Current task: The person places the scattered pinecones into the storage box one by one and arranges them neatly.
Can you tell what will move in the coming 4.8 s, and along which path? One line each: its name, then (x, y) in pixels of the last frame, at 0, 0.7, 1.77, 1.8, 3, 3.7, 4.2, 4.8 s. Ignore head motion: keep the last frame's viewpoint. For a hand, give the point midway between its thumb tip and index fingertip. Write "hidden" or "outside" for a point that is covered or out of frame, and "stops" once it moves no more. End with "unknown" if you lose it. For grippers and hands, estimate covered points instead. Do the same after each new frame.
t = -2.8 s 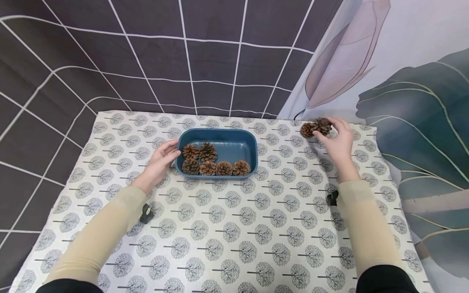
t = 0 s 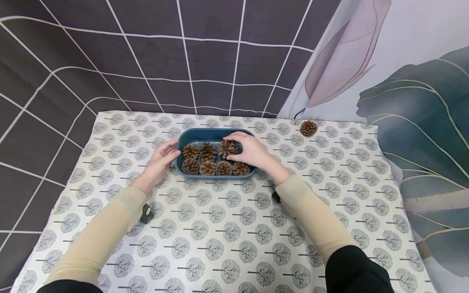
right hand: (227, 147) (226, 149) (225, 148) (225, 148) (259, 135) (289, 130) (306, 124) (310, 124)

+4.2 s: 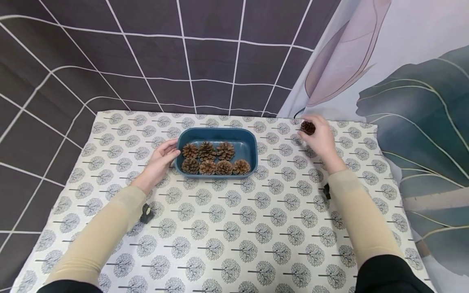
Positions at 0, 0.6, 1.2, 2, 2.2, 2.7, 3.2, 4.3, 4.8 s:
round brown pinecone: (308, 128) (309, 127) (310, 125) (304, 129) (299, 129) (283, 133) (270, 133) (245, 144) (244, 149)
right hand: (305, 124) (309, 124) (311, 124) (307, 125) (301, 127) (285, 130) (272, 130) (246, 142) (244, 147)

